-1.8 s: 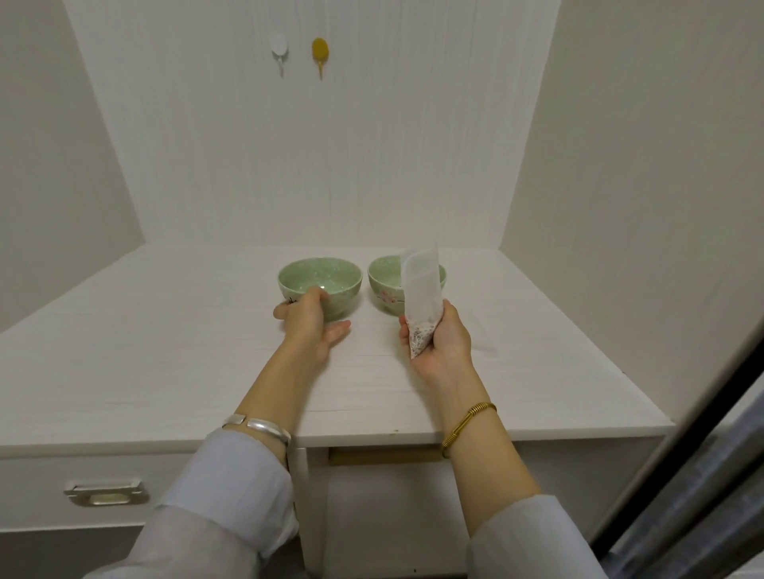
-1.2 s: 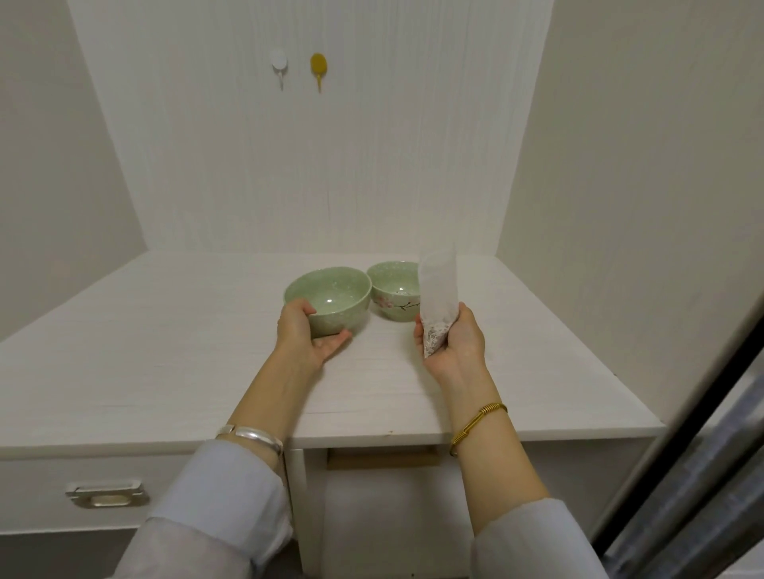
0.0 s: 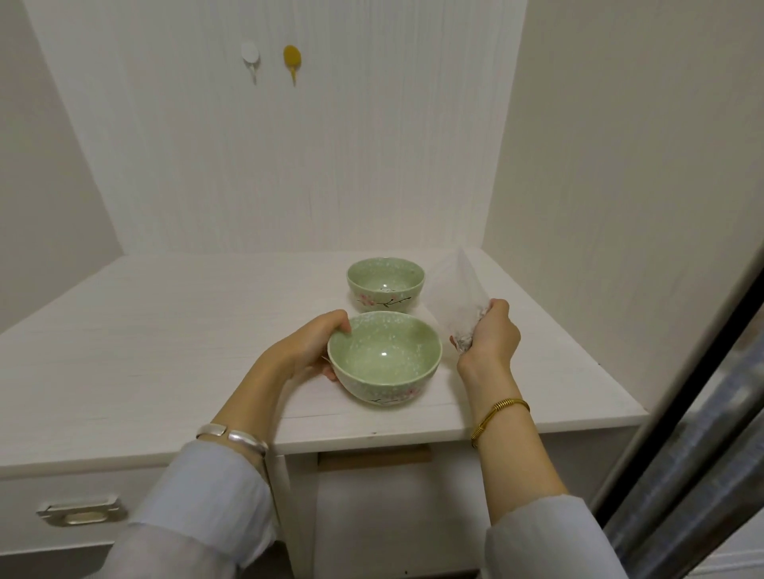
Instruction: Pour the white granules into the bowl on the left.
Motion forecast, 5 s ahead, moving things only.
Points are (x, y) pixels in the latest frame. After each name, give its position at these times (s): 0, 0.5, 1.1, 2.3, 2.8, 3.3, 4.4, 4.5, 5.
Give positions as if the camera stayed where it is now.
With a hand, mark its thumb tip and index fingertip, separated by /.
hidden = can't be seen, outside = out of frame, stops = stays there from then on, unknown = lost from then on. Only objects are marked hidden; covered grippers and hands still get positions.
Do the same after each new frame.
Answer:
small clear plastic bag: (457, 298) (441, 304) (434, 308) (424, 317) (420, 318) stops
left hand: (350, 329)/(358, 347) (359, 324)/(390, 318) (360, 326)/(387, 314) (359, 324)/(386, 323) stops
right hand: (481, 312)/(476, 315) (486, 301)/(492, 317) (484, 283)/(490, 301) (463, 267)/(463, 288) (459, 268)/(462, 288) (457, 268)/(459, 287) (451, 266)/(455, 286) stops

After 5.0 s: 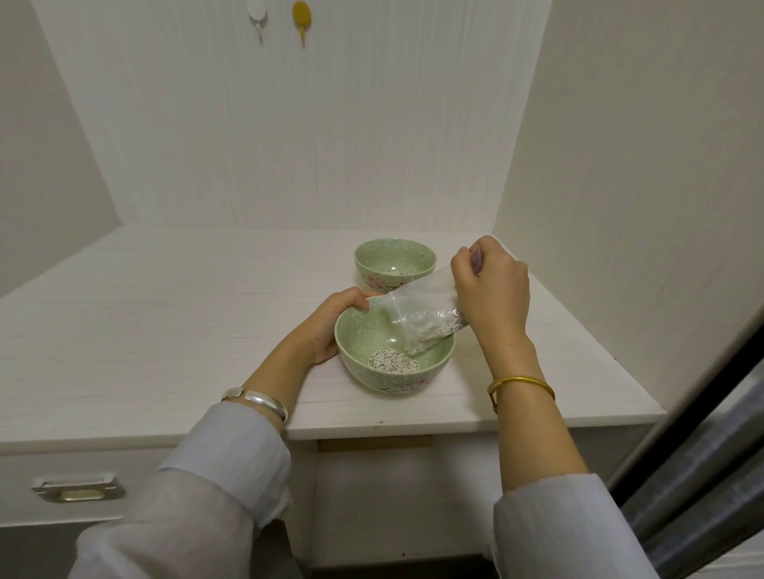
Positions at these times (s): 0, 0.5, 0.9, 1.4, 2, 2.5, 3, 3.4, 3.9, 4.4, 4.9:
small clear plastic bag: (429, 307) (429, 305) (429, 304) (429, 305) (429, 304) (427, 303) (426, 300) (419, 299) (413, 319) (404, 312) (397, 284)
left hand: (367, 308)/(395, 309) (367, 308)/(395, 310) (367, 308)/(392, 308) (367, 308)/(394, 310) (367, 309)/(393, 308) (367, 309)/(391, 307) (367, 308)/(395, 310) (368, 309)/(394, 309) (367, 308)/(397, 307) (375, 290)/(383, 284) (393, 277)/(389, 276)
right hand: (467, 249)/(471, 272) (466, 245)/(470, 267) (466, 244)/(470, 266) (462, 244)/(467, 265) (461, 244)/(467, 264) (458, 241)/(465, 263) (455, 237)/(462, 259) (444, 231)/(453, 252) (421, 250)/(434, 266) (396, 240)/(412, 257) (408, 222)/(429, 213)

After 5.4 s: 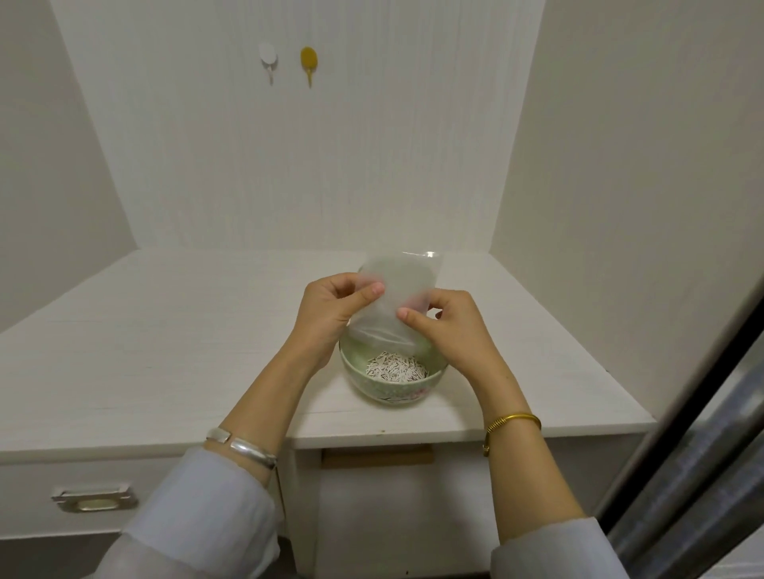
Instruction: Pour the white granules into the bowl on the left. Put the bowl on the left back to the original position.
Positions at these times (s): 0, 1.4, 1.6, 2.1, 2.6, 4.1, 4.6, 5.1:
green ceramic bowl: (393, 359) (393, 359) (393, 359) (396, 356) (401, 355) (330, 294) (308, 277) (313, 286)
small clear plastic bag: (395, 301) (392, 298) (399, 287) (490, 297) (442, 326) hidden hidden hidden
left hand: (383, 286)/(386, 285) (373, 260)/(375, 262) (371, 265)/(374, 268) (354, 339)/(358, 343) (361, 364)/(389, 357) (313, 306)/(317, 294) (301, 286)/(284, 280) (304, 296)/(291, 285)
right hand: (395, 311)/(400, 319) (406, 312)/(398, 321) (414, 300)/(417, 319) (472, 317)/(467, 317) (463, 339)/(456, 344) (430, 318)/(422, 299) (380, 319)/(369, 306) (386, 321)/(372, 311)

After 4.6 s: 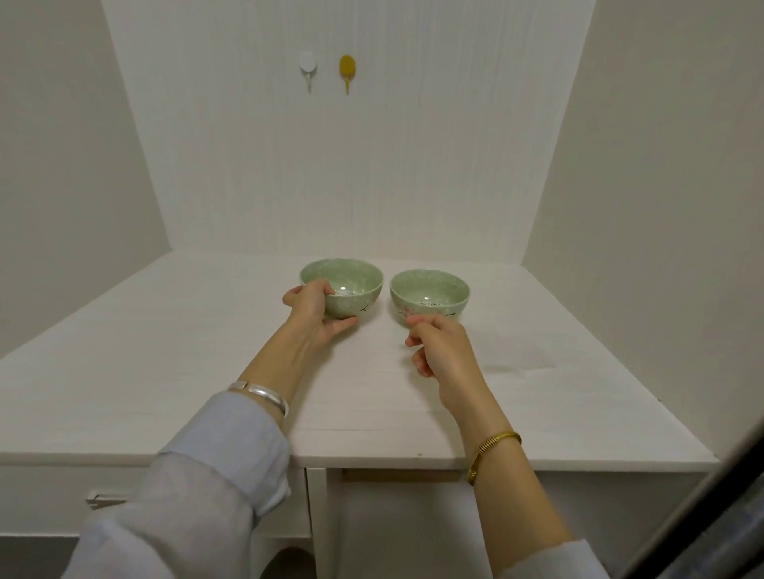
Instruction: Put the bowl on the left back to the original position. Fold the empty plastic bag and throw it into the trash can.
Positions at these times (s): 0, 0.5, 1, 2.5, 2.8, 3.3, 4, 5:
small clear plastic bag: (513, 352) (513, 352) (513, 352) (489, 330) (488, 326) (547, 342) outside outside
left hand: (334, 296)/(316, 289) (336, 305)/(322, 293) (411, 293)/(411, 275) (462, 302)/(466, 307) (456, 296)/(458, 304) (519, 331)/(517, 326) outside outside
right hand: (416, 334)/(405, 319) (423, 337)/(408, 325) (481, 343)/(482, 322) (499, 305)/(490, 306) (487, 318)/(494, 335) (549, 335)/(545, 345) outside outside

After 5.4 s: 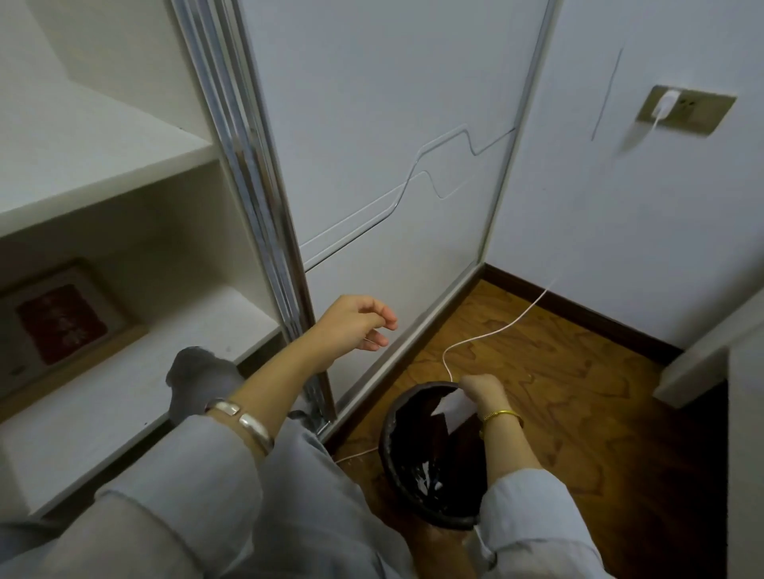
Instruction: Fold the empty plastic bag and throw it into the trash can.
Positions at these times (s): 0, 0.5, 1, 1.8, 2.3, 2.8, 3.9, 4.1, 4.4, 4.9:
small clear plastic bag: outside outside outside outside outside outside outside outside outside (91, 138)
small clear plastic bag: (455, 408) (432, 493) stops
left hand: (380, 318)/(394, 320) (358, 303)/(370, 305) (149, 177)/(154, 171) outside outside outside outside outside outside (16, 125)/(38, 119)
right hand: (463, 382)/(468, 389) (424, 335)/(422, 338) (170, 173)/(171, 194) outside outside outside outside outside outside (114, 135)/(80, 84)

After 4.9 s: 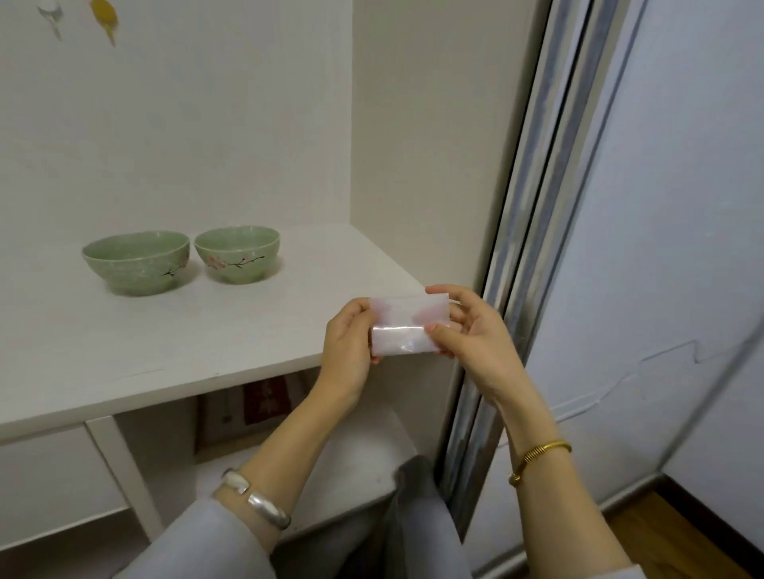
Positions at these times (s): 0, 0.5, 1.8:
small clear plastic bag: (408, 324) (542, 416) outside
left hand: (370, 307)/(389, 311) (492, 397)/(512, 412) (671, 573)/outside
right hand: (426, 327)/(424, 293) (565, 422)/(565, 409) outside

